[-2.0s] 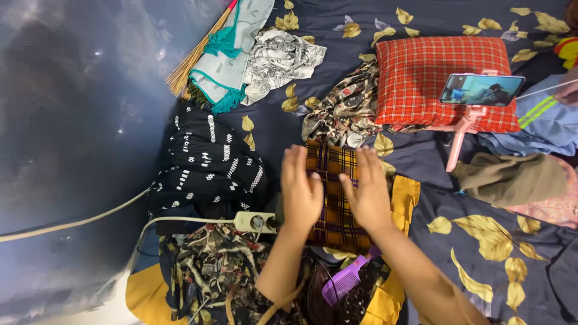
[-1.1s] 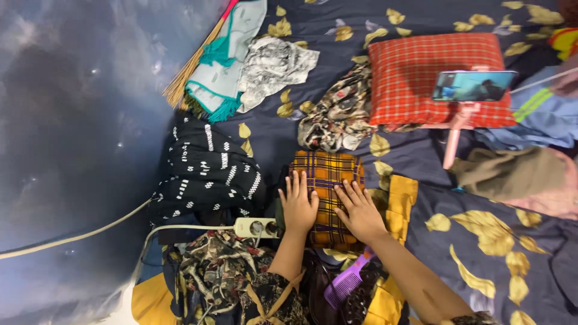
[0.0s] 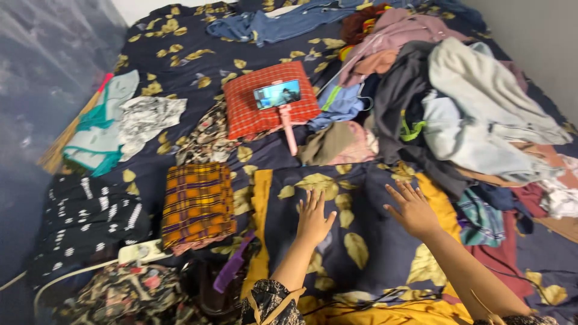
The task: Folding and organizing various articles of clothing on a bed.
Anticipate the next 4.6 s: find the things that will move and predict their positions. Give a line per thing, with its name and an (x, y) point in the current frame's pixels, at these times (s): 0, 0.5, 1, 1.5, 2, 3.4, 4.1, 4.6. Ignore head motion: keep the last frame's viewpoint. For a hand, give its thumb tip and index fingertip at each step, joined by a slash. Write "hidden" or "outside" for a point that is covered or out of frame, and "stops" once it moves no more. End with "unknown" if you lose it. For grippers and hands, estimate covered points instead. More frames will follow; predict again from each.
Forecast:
light blue denim jeans: (479, 113) (479, 113) (461, 126) (460, 129) (460, 139) (435, 171) (429, 170) (439, 176)
maroon and tan garment: (501, 257) (501, 257) (501, 257) (501, 257) (501, 257) (501, 257) (483, 171) (511, 111)
left hand: (335, 212)/(322, 188) (369, 225)/(357, 203) (368, 224)/(357, 204) (372, 222)/(358, 204) (379, 226)/(364, 209) (428, 164)/(405, 132) (415, 177)/(390, 147) (415, 183)/(410, 171)
right hand: (386, 207)/(388, 184) (445, 204)/(448, 181) (467, 184)/(479, 167) (445, 177)/(442, 175) (494, 147)/(520, 130) (539, 140)/(534, 143) (500, 177)/(503, 167) (566, 80)/(567, 84)

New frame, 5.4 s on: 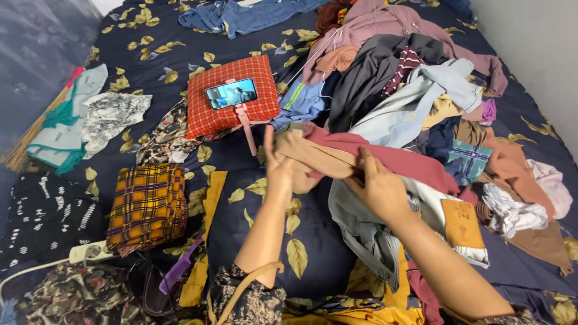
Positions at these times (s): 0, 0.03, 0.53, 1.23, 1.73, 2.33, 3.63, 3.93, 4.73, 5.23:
light blue denim jeans: (393, 131) (393, 131) (393, 131) (393, 131) (393, 131) (393, 131) (446, 109) (423, 108) (420, 124) (420, 124)
maroon and tan garment: (348, 158) (346, 157) (332, 181) (266, 196) (277, 216) (196, 189) (244, 201) (234, 201) (260, 183) (283, 188)
left hand: (297, 159)/(273, 128) (289, 156)/(265, 128) (257, 193)/(238, 175) (230, 160)/(217, 144) (230, 209)/(217, 173) (172, 188)/(127, 168) (250, 231)/(241, 199) (249, 222)/(246, 200) (176, 191)/(166, 171) (250, 223)/(240, 188)
right hand: (346, 178)/(363, 145) (348, 179)/(366, 146) (386, 178)/(387, 172) (270, 184)/(280, 146) (300, 210)/(302, 195) (281, 186)/(292, 175) (519, 109)/(525, 100) (382, 149)/(387, 128) (391, 126)/(383, 120) (335, 192)/(338, 181)

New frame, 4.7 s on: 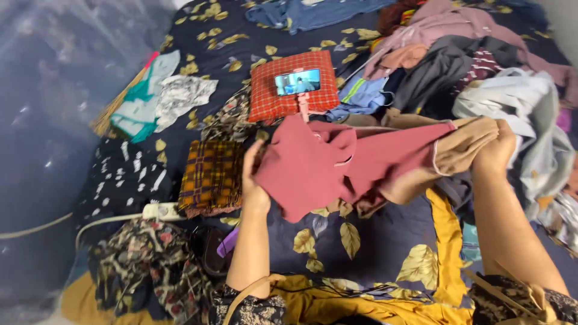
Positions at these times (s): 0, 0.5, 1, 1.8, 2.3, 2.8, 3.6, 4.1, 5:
maroon and tan garment: (357, 162) (358, 178) (348, 173) (345, 178) (341, 175) (363, 174) (369, 183) (373, 188) (377, 177)
left hand: (274, 160)/(265, 142) (318, 208)/(310, 173) (316, 219)/(309, 184) (307, 213)/(310, 190) (307, 222)/(307, 207) (343, 172)/(346, 156) (345, 194)/(342, 170) (298, 186)/(296, 175) (341, 155)/(332, 137)
right hand: (486, 126)/(477, 119) (410, 187)/(414, 178) (366, 215)/(383, 192) (379, 236)/(386, 219) (390, 216)/(392, 211) (409, 165)/(412, 154) (415, 144)/(402, 140) (456, 138)/(455, 143) (363, 183)/(361, 180)

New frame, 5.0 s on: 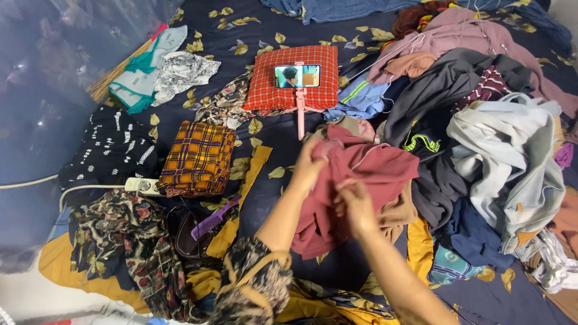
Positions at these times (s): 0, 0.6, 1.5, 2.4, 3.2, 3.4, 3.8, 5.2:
maroon and tan garment: (357, 185) (352, 175) (364, 169) (361, 138) (336, 171) (335, 176) (328, 190) (334, 192)
left hand: (325, 158)/(319, 139) (294, 131)/(289, 123) (345, 138)/(328, 102) (249, 117)/(253, 93) (327, 197)/(328, 178) (318, 206)/(320, 187) (301, 221)/(302, 216) (292, 204)/(295, 185)
right hand: (342, 190)/(340, 187) (308, 211)/(292, 213) (417, 110)/(412, 111) (505, 96)/(506, 83) (365, 201)/(367, 182) (367, 205)/(367, 193) (363, 230)/(364, 223) (374, 154)/(372, 147)

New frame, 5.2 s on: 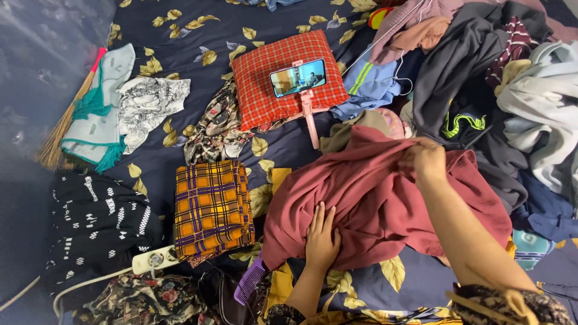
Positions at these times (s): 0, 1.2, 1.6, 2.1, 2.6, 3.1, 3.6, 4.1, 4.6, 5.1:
maroon and tan garment: (379, 203) (376, 193) (383, 189) (385, 190) (381, 194) (395, 161) (375, 191) (375, 198) (373, 194) (365, 195)
left hand: (336, 229)/(332, 206) (306, 205)/(298, 189) (281, 196)/(273, 182) (387, 224)/(390, 204) (389, 228)/(383, 219) (289, 210)/(282, 206) (348, 214)/(343, 196) (337, 224)/(334, 212) (343, 232)/(335, 224) (286, 197)/(288, 194)
right hand: (412, 149)/(406, 140) (431, 234)/(431, 233) (519, 228)/(522, 234) (436, 201)/(436, 196) (421, 192)/(425, 183) (529, 100)/(534, 100) (441, 176)/(430, 169) (410, 216)/(414, 206) (420, 235)/(427, 223) (404, 209)/(418, 202)

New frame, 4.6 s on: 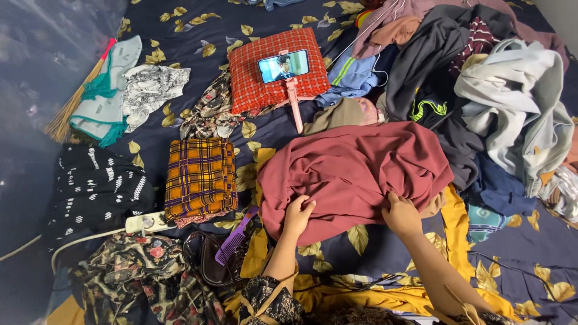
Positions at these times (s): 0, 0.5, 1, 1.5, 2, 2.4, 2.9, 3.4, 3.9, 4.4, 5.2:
maroon and tan garment: (352, 179) (341, 175) (345, 178) (344, 183) (329, 180) (329, 180) (329, 180) (329, 180) (359, 190) (356, 184) (347, 184)
left hand: (314, 201)/(309, 196) (260, 158)/(261, 156) (334, 173)/(333, 170) (298, 156)/(291, 135) (268, 131)/(251, 107) (266, 128)/(250, 106) (268, 128)/(252, 105) (267, 133)/(251, 111) (307, 168)/(301, 153) (314, 194)/(306, 178) (282, 191)/(284, 185)
right hand: (384, 208)/(391, 198) (365, 178)/(378, 173) (385, 163)/(388, 170) (341, 149)/(348, 124) (287, 92)/(287, 63) (283, 71)/(276, 49) (283, 73)/(275, 51) (285, 70)/(276, 47) (342, 157)/(345, 141) (356, 202)/(361, 178) (380, 189)/(384, 183)

